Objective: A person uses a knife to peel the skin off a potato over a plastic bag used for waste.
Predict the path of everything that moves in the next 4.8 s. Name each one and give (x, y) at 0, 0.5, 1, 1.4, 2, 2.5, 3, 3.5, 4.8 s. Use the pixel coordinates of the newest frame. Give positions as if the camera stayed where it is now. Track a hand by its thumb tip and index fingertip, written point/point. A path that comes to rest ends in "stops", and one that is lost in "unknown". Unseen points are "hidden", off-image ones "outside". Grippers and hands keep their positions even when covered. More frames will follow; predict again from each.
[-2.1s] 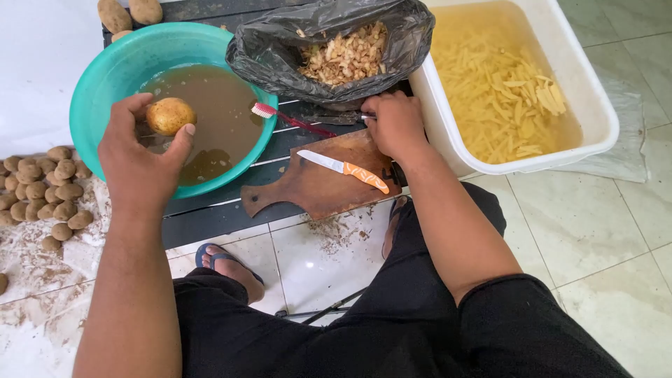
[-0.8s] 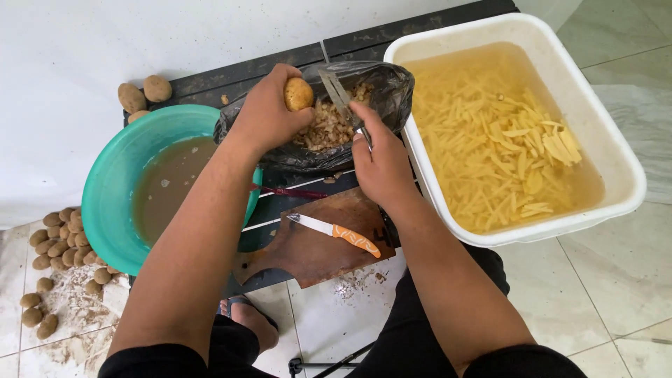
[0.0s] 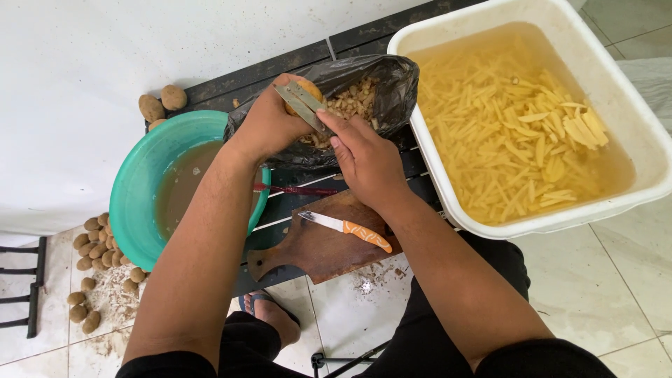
yellow-brown potato: (304, 94) (305, 89) (312, 89) (308, 94) (306, 114) (307, 106) (305, 100) (311, 116) (308, 116)
metal peeler knife: (316, 119) (355, 99) (321, 115) (318, 118) (322, 114) (342, 108) (326, 117) (329, 112) (328, 118)
left hand: (325, 125)/(308, 92) (323, 111)/(308, 79) (318, 112)/(316, 109) (324, 120)/(308, 93) (325, 130)/(309, 109) (328, 133)/(311, 99) (319, 129)/(307, 98) (327, 139)/(308, 110) (331, 132)/(309, 110)
right hand: (337, 135)/(318, 110) (355, 124)/(367, 86) (337, 143)/(326, 111) (339, 140)/(319, 112) (344, 128)/(326, 104) (358, 129)/(345, 102) (344, 136)/(327, 113) stops

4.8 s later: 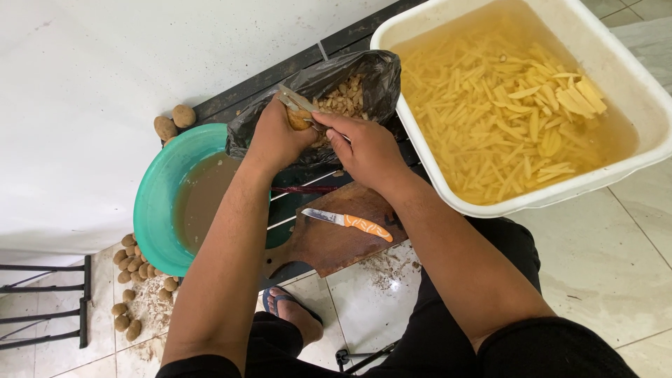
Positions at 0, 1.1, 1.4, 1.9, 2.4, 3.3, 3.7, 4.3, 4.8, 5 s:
yellow-brown potato: (298, 117) (319, 135) (308, 132) (288, 114) (306, 134) (287, 116) (280, 114) (310, 129) (281, 117) (290, 115)
metal peeler knife: (314, 116) (339, 99) (339, 97) (308, 133) (315, 118) (315, 121) (306, 124) (324, 119) (307, 123) (308, 126)
left hand: (322, 129)/(300, 111) (321, 157)/(322, 96) (320, 155)/(309, 108) (311, 138)/(292, 107) (316, 156)/(304, 122) (310, 133)/(290, 107) (307, 130)/(286, 106) (319, 151)/(305, 119) (305, 128)/(286, 108) (307, 127)/(289, 111)
right hand: (330, 126)/(315, 109) (344, 116)/(343, 83) (346, 114)/(343, 80) (325, 139)/(308, 117) (331, 126)/(318, 110) (334, 135)/(320, 112) (328, 139)/(310, 115) (337, 118)/(321, 102) (328, 135)/(311, 113) (326, 137)/(308, 117)

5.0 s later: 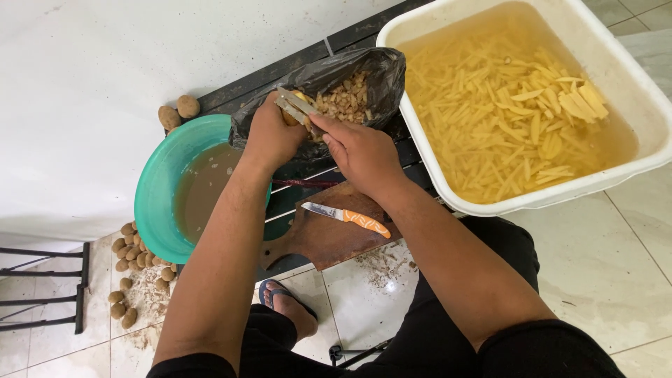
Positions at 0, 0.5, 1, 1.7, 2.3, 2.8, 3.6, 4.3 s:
yellow-brown potato: (294, 108) (304, 123) (287, 106) (291, 100) (289, 108) (294, 118) (295, 106) (293, 105)
metal peeler knife: (312, 119) (317, 114) (326, 104) (318, 107) (311, 113) (310, 108) (321, 107) (329, 103)
left hand: (311, 121)/(294, 104) (307, 143)/(296, 117) (306, 126)/(290, 96) (313, 111)/(296, 75) (310, 124)/(294, 97) (309, 137)/(292, 108) (311, 127)/(292, 90) (314, 124)/(299, 95)
right hand: (329, 131)/(312, 110) (329, 120)/(318, 106) (339, 123)/(328, 97) (333, 122)/(321, 97) (330, 128)/(315, 105) (324, 114)/(310, 97) (333, 115)/(321, 101) (341, 119)/(331, 99)

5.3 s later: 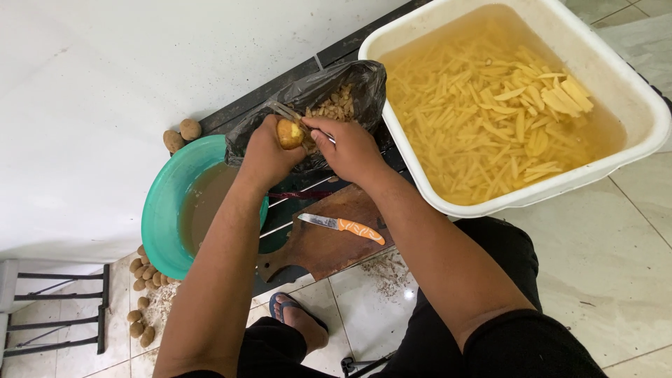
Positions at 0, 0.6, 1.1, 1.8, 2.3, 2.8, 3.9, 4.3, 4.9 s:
yellow-brown potato: (290, 133) (295, 137) (310, 144) (294, 130) (279, 118) (284, 130) (291, 134) (268, 126) (282, 129)
metal peeler knife: (303, 124) (316, 119) (322, 108) (327, 103) (302, 137) (304, 121) (310, 124) (297, 132) (312, 121)
left hand: (303, 152)/(287, 127) (300, 156)/(290, 94) (308, 166)/(319, 110) (302, 151)/(291, 108) (301, 137)/(281, 111) (299, 147)/(281, 120) (303, 149)/(286, 120) (290, 138)/(269, 110) (304, 140)/(282, 112)
right hand: (314, 127)/(304, 115) (321, 131)/(317, 106) (329, 122)/(325, 91) (335, 120)/(328, 90) (317, 148)/(302, 128) (318, 135)/(307, 120) (322, 126)/(309, 114) (316, 144)/(301, 125) (321, 121)/(311, 108)

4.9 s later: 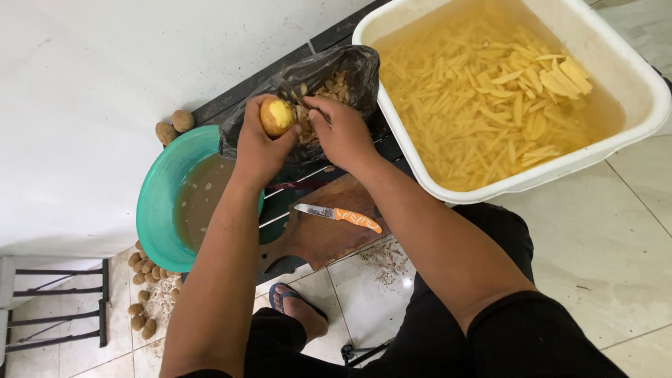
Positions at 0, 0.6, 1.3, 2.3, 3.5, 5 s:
yellow-brown potato: (276, 117) (276, 113) (269, 104) (266, 115) (270, 113) (272, 114)
metal peeler knife: (308, 108) (300, 107) (290, 120) (295, 113) (293, 129) (312, 105)
left hand: (300, 128)/(276, 100) (300, 124)/(285, 109) (288, 122)/(271, 99) (290, 130)/(270, 113) (293, 129)/(268, 102) (292, 131)/(270, 93)
right hand: (316, 108)/(306, 95) (314, 115)/(301, 97) (306, 132)/(291, 111) (309, 120)/(293, 100) (309, 137)/(294, 118) (320, 126)/(312, 100)

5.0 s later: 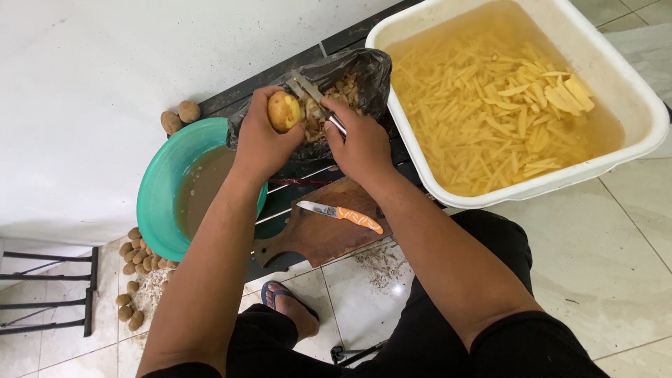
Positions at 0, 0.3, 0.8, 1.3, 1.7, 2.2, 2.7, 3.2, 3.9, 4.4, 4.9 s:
yellow-brown potato: (284, 111) (307, 134) (283, 117) (267, 112) (270, 118) (267, 110) (274, 119) (275, 116) (283, 121) (277, 118) (274, 109)
metal peeler knife: (322, 105) (324, 103) (322, 103) (292, 133) (297, 127) (292, 133) (304, 118) (296, 129) (319, 106) (296, 124) (318, 104)
left hand: (301, 130)/(282, 91) (306, 156)/(314, 97) (302, 134)/(283, 95) (291, 133)/(276, 100) (294, 138)/(281, 109) (289, 132)/(272, 103) (300, 137)/(281, 108) (297, 140)/(277, 112) (309, 140)/(287, 113) (297, 132)/(279, 117) (296, 127)/(276, 101)
right hand: (329, 126)/(323, 100) (331, 120)/(325, 94) (334, 116)/(323, 93) (311, 138)/(293, 117) (315, 132)/(299, 115) (312, 135)/(293, 119) (324, 124)/(307, 106) (313, 135)/(299, 118) (328, 114)/(320, 95) (312, 132)/(299, 114) (327, 111)/(317, 91)

